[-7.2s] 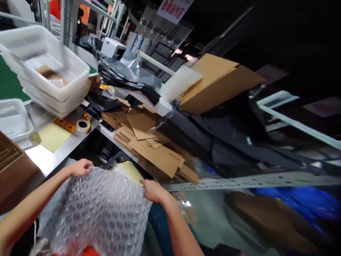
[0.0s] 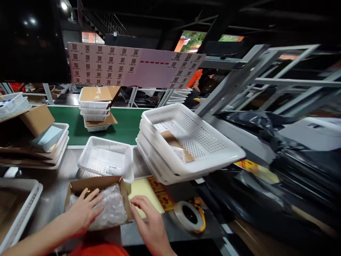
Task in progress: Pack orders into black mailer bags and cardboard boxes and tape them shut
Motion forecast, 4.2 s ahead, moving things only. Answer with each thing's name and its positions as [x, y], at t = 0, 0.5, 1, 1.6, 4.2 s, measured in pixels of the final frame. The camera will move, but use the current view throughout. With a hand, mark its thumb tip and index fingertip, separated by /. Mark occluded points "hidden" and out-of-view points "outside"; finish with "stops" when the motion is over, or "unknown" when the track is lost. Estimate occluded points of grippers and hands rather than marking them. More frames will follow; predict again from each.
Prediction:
bubble wrap sheet: [107, 206] [99, 205] [99, 209] [92, 207] [97, 207]
left hand: [87, 223]/[102, 210] [83, 202]/[88, 201] [95, 201]/[95, 196] [104, 214]/[105, 200] [91, 241]/[91, 216]

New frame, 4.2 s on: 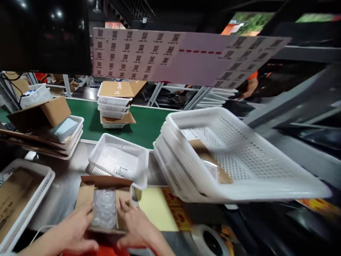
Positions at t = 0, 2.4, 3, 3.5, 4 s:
small brown cardboard box: [104, 206] [95, 209] [79, 213] [79, 208] [95, 211]
yellow tape dispenser with clear tape roll: [212, 242] [117, 208] [116, 205] [113, 206] [110, 207]
left hand: [95, 243]/[97, 216] [89, 235]/[97, 196] [82, 191]/[93, 201] [68, 187]/[69, 192] [67, 192]/[71, 201]
right hand: [116, 251]/[116, 208] [128, 220]/[114, 206] [122, 214]/[108, 204] unknown

